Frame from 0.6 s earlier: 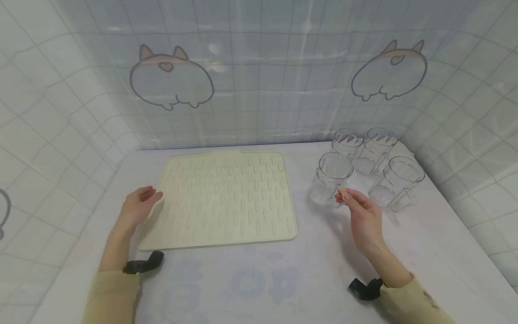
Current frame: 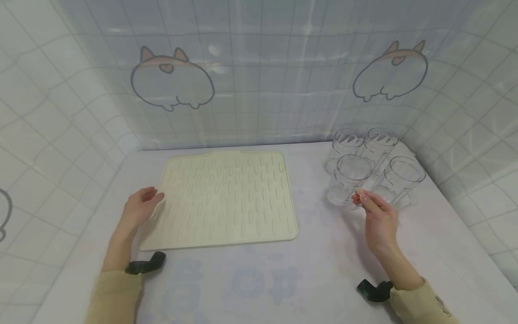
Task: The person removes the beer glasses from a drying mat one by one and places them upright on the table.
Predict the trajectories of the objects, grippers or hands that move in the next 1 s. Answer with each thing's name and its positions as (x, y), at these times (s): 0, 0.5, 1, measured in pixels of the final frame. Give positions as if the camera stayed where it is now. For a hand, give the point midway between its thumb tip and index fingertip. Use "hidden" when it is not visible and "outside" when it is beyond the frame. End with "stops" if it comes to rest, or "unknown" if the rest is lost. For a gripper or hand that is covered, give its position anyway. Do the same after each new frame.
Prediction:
clear glass beer mug: (350, 180) (357, 182) (360, 184)
right hand: (355, 193) (364, 193) (367, 194)

